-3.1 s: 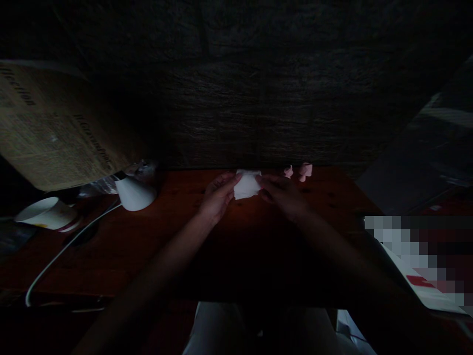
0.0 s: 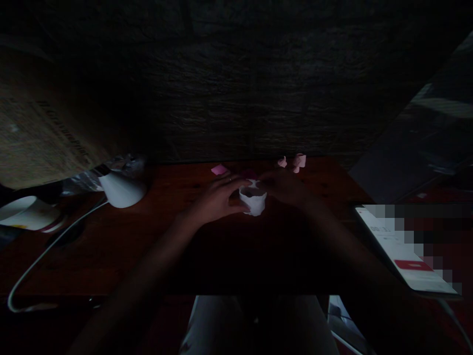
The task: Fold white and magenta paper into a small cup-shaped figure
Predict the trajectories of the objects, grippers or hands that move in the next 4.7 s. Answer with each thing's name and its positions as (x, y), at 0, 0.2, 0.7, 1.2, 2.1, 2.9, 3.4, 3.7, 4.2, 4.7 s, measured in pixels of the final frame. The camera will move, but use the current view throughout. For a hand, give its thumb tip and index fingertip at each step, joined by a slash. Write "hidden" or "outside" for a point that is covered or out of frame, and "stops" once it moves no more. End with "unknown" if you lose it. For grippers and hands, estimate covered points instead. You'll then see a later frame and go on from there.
white paper cup-shaped figure: (253, 199) (253, 200) (254, 198) (253, 195) (252, 194) (249, 192) stops
left hand: (248, 210)/(252, 189) (246, 211)/(254, 192) (247, 206)/(255, 195) (245, 205)/(252, 196) (239, 205)/(251, 192) (237, 203)/(249, 189) (238, 201)/(247, 191) stops
right hand: (260, 185)/(255, 189) (259, 185)/(255, 189) (257, 187)/(254, 192) (259, 176)/(255, 180) (259, 212)/(245, 183) (259, 202)/(249, 181) (257, 205)/(250, 197) (255, 204)/(249, 196) (256, 206)/(249, 199) (255, 205)/(249, 201)

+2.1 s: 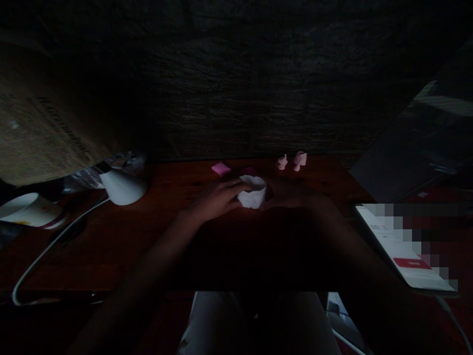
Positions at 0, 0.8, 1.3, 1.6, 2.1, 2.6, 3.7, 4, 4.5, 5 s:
left hand: (239, 203)/(251, 191) (237, 201)/(249, 187) (238, 199)/(247, 190) (238, 200)/(247, 191) (239, 201)/(249, 189) (241, 198)/(246, 191) (238, 191)/(241, 190) (239, 191)/(241, 191) (242, 193)/(245, 194) (245, 194)/(246, 195)
right hand: (259, 210)/(245, 181) (258, 200)/(249, 179) (257, 203)/(250, 196) (255, 202)/(249, 195) (255, 205)/(249, 197) (255, 203)/(249, 200) (254, 197)/(247, 194) (254, 193)/(250, 196) stops

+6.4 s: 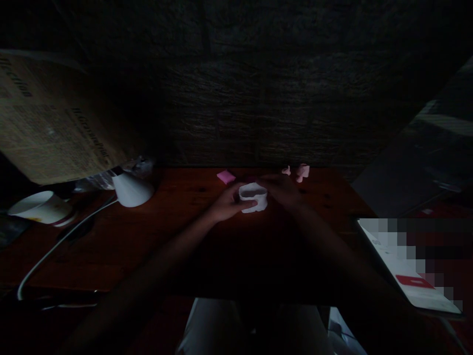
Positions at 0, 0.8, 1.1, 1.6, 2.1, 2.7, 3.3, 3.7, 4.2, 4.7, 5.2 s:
left hand: (256, 206)/(254, 189) (261, 216)/(259, 192) (261, 215)/(259, 193) (261, 214)/(261, 193) (262, 214)/(259, 193) (253, 221)/(258, 195) (253, 217)/(257, 197) stops
right hand: (256, 182)/(251, 183) (256, 182)/(252, 184) (256, 184)/(252, 185) (253, 186)/(249, 183) (252, 189)/(250, 187) (252, 190)/(250, 186) (260, 187)/(257, 185) (260, 207)/(253, 206) (259, 207)/(253, 208) (256, 190)/(251, 190) (261, 187)/(256, 190)

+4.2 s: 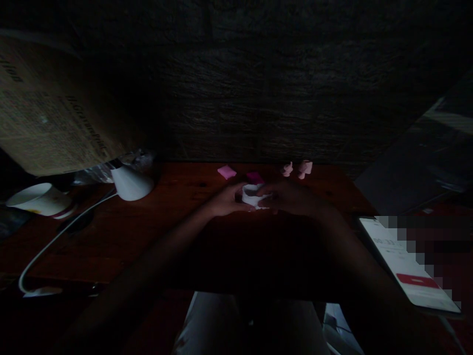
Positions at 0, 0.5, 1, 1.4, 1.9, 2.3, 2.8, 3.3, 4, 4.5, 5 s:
right hand: (260, 202)/(254, 202) (257, 184)/(252, 184) (263, 182)/(257, 184) (261, 184)/(255, 187) (255, 191)/(255, 193) (257, 190)/(254, 192) (258, 190)/(255, 192) (257, 188)/(255, 190) (264, 199)/(259, 196) (265, 198)/(260, 194) (271, 192)/(267, 187)

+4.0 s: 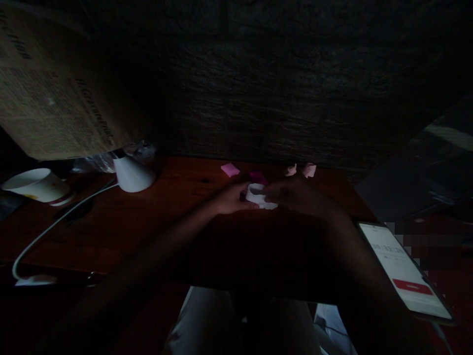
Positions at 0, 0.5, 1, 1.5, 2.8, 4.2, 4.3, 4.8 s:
white paper cup-shaped figure: (260, 197) (261, 197) (263, 197) (264, 195) (271, 195) (268, 196) (266, 194) (260, 196)
left hand: (258, 208)/(262, 192) (258, 209)/(262, 193) (259, 211)/(262, 191) (261, 201)/(263, 183) (272, 199)/(279, 182) (268, 201)/(267, 167) (261, 209)/(259, 161) (255, 211)/(261, 182)
right hand: (267, 199)/(262, 197) (268, 198)/(264, 194) (276, 193)/(271, 188) (280, 206)/(280, 209) (281, 191)/(278, 199) (287, 180)/(279, 180) (280, 186)/(270, 179) (265, 207)/(252, 200)

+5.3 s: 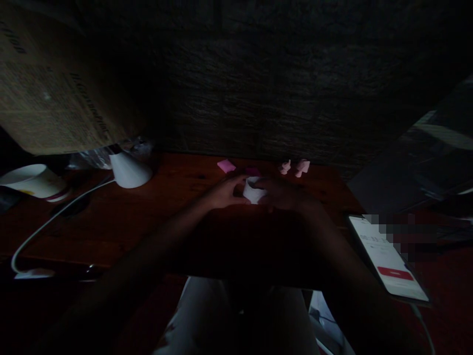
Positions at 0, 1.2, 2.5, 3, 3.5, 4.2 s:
left hand: (250, 203)/(256, 179) (250, 198)/(253, 185) stops
right hand: (260, 202)/(247, 194) (262, 200)/(249, 188) (263, 191)/(260, 189) (305, 162)/(307, 165) (300, 168)/(306, 166) (302, 170)/(307, 162)

